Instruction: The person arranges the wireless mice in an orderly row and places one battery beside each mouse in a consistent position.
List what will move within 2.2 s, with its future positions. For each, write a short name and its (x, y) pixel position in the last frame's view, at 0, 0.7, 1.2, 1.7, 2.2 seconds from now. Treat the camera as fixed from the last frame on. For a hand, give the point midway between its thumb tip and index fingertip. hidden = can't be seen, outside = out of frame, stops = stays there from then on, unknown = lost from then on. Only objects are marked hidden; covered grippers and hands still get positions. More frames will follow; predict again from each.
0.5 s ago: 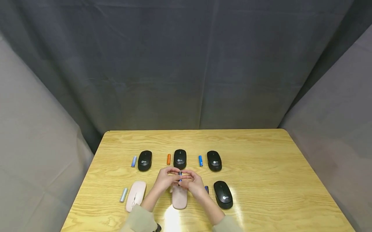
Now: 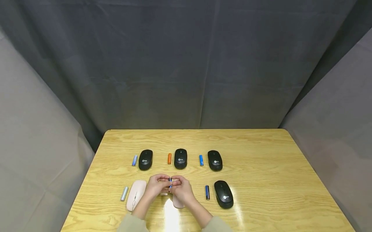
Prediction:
dark blue AA battery: (170, 184) (166, 193) (168, 194) stops

